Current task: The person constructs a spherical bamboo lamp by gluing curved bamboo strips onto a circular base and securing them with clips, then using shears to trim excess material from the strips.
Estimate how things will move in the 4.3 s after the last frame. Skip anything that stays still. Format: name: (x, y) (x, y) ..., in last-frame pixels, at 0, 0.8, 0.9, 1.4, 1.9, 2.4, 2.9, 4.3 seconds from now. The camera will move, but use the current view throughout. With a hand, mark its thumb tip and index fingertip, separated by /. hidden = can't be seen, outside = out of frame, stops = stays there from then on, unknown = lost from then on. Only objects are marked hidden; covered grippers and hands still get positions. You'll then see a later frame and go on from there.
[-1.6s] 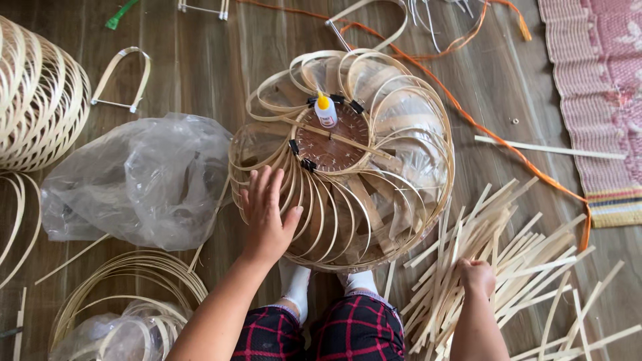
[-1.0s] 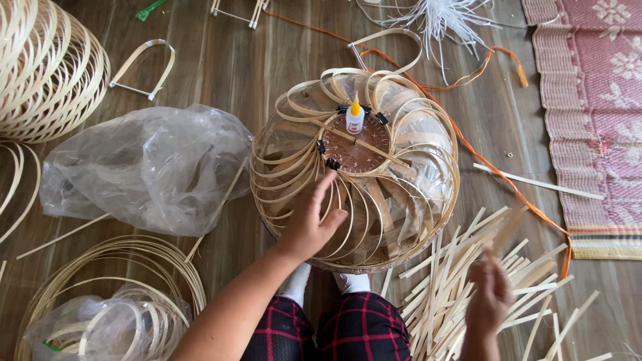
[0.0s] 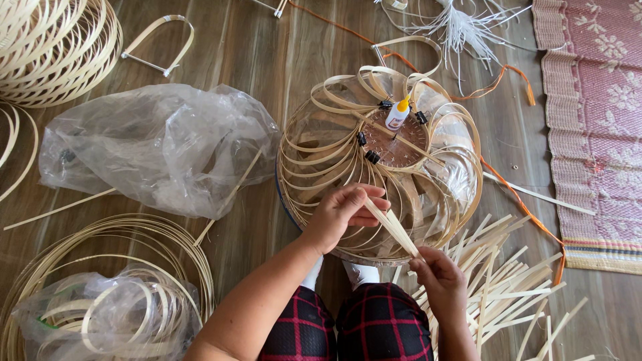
flat bamboo strip: (393, 231) (390, 232) (390, 232) (394, 240) (398, 239) (397, 234) (405, 252) (413, 248)
flat bamboo strip: (400, 230) (400, 219) (401, 219) (414, 238) (400, 239) (405, 232) (408, 251) (424, 246)
left hand: (362, 190)/(381, 193) (381, 210)/(387, 196) (381, 211)/(388, 197) (384, 214)/(387, 209) (384, 209)/(394, 202) (385, 205)/(393, 201) (397, 214)/(402, 213) (411, 228)/(413, 220)
right hand: (415, 260)/(416, 251) (402, 249)/(402, 248) (403, 250)/(402, 250) (398, 263)/(398, 253) (401, 266)/(400, 255) (405, 257)/(405, 250) (417, 255)/(417, 249) (417, 260)/(421, 268)

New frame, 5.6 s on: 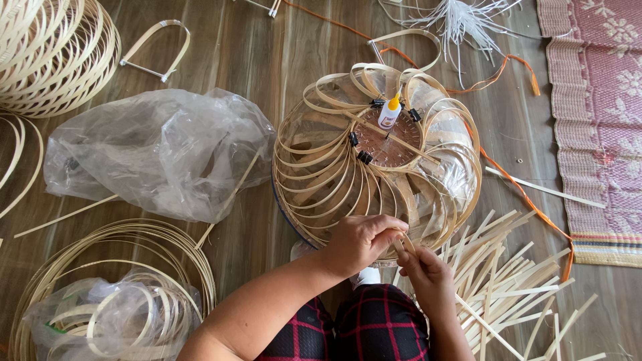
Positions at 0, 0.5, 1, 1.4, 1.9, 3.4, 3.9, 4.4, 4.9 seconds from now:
flat bamboo strip: (400, 248) (396, 245) (397, 245) (426, 226) (469, 236) (440, 209) stops
flat bamboo strip: (409, 245) (404, 242) (405, 240) (428, 224) (471, 236) (442, 208) (439, 209) (452, 197) (455, 202)
left hand: (402, 234)/(404, 225) (394, 229)/(399, 217) (397, 234)/(403, 224) (379, 220)/(381, 191) (386, 234)/(389, 191) (387, 224)/(386, 184) stops
right hand: (403, 256)/(400, 254) (401, 257)/(398, 257) (402, 256)/(400, 254) (436, 243)/(437, 240) (425, 200)/(423, 189) (411, 193)/(407, 181) (408, 191)/(405, 180) (435, 191)/(427, 180) (425, 186)/(418, 179)

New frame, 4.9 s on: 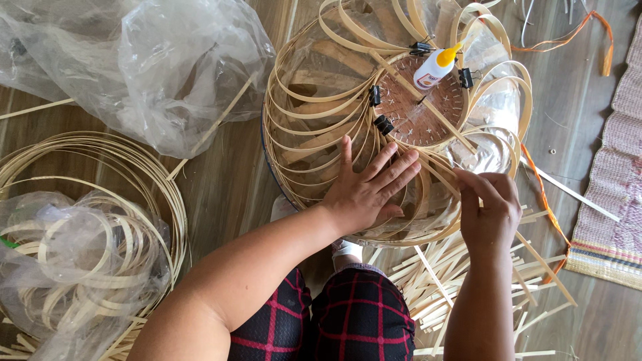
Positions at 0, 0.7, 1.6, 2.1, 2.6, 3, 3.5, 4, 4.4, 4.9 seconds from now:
white glue bottle with yellow cap: (435, 68) (435, 68) (435, 68) (443, 76) (510, 160) (471, 186) (462, 175) stops
flat bamboo strip: (476, 213) (479, 215) (486, 233) (482, 228) (493, 227) (490, 228) (485, 226) stops
flat bamboo strip: (497, 213) (494, 215) (503, 218) (499, 216) (512, 216) (510, 217) (504, 214) stops
left hand: (403, 212)/(418, 166) (402, 215)/(420, 169) (409, 216)/(423, 168) (418, 212)/(423, 161) stops
right hand: (466, 181)/(461, 172) (452, 176)/(449, 162) (424, 105)/(468, 73) (422, 79)/(450, 65) (481, 160)/(511, 147) (454, 193)/(482, 179) (445, 170)/(469, 164) (438, 164)/(462, 164) (443, 166)/(468, 166) (446, 168)/(470, 168)

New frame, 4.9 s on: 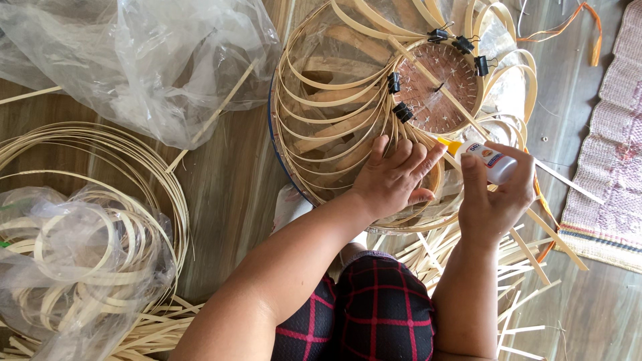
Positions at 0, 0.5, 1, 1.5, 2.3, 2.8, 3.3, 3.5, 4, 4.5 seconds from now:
white glue bottle with yellow cap: (481, 159) (476, 154) (482, 161) (508, 137) (449, 59) (449, 53) stops
black binder clip: (481, 65) (481, 65) (481, 65) (481, 65) (481, 65) (481, 65) (482, 65) (484, 57) (428, 121) (418, 121)
flat bamboo strip: (495, 209) (495, 208) (494, 209) (493, 204) (499, 212) (498, 215) (507, 216) (509, 214) (511, 209) hidden
flat bamboo strip: (513, 197) (513, 195) (512, 197) (511, 192) (517, 201) (519, 204) (525, 206) stops
right hand: (466, 155)/(488, 154) (460, 150)/(481, 149) (468, 152)/(490, 152) (512, 146)/(519, 135) (434, 67)/(473, 47) (459, 85)/(504, 49) (470, 74)/(497, 67) (495, 57)/(504, 58) (443, 127)/(447, 115) (435, 125)/(438, 114)

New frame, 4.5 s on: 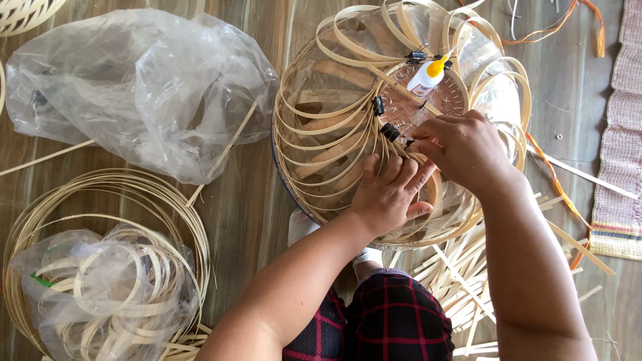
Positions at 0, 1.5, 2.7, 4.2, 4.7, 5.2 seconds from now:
round bamboo lamp frame on mold: (401, 125) (410, 141) (430, 133) (420, 137) stops
black binder clip: (406, 141) (439, 130) stops
flat bamboo strip: (532, 213) (528, 161) stops
knife with dark wooden handle: hidden hidden (416, 303) (470, 277) (459, 267) (448, 260)
left hand: (427, 208)/(428, 162) (446, 220)/(443, 172) (371, 213)/(370, 178) (351, 205)/(348, 178) stops
right hand: (416, 145)/(418, 134) (432, 235)/(429, 232) (410, 301)/(420, 297) (467, 281)/(482, 274) (446, 265)/(458, 261) (429, 254)/(436, 252)

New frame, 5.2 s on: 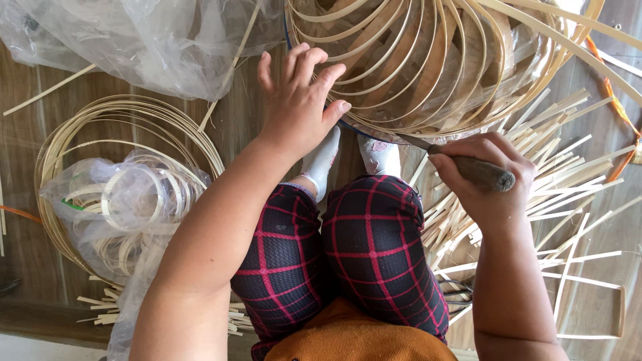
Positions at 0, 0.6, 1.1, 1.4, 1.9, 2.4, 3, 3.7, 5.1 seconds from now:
flat bamboo strip: (572, 48) (572, 48) (572, 48) (572, 48) (521, 79) (485, 102) (500, 101) (537, 85) (520, 95)
knife with dark wooden handle: (461, 163) (463, 163) (430, 163) (439, 158) (455, 150) (474, 142) hidden hidden (508, 188)
left hand: (346, 108)/(339, 68) (348, 107)/(341, 69) (469, 202)/(493, 147) (462, 170)/(496, 183) (534, 155)/(556, 159) (489, 148)/(502, 148) (486, 128)/(500, 133) (489, 113)/(506, 114) (548, 195)/(556, 192)
right hand: (438, 158)/(447, 154) (436, 152)/(447, 152) (408, 158)/(434, 117) (472, 154)/(483, 113) (528, 147)/(525, 140) (445, 147)/(448, 141) (457, 144)/(459, 141) (465, 144)/(470, 145) (445, 148)/(452, 141)

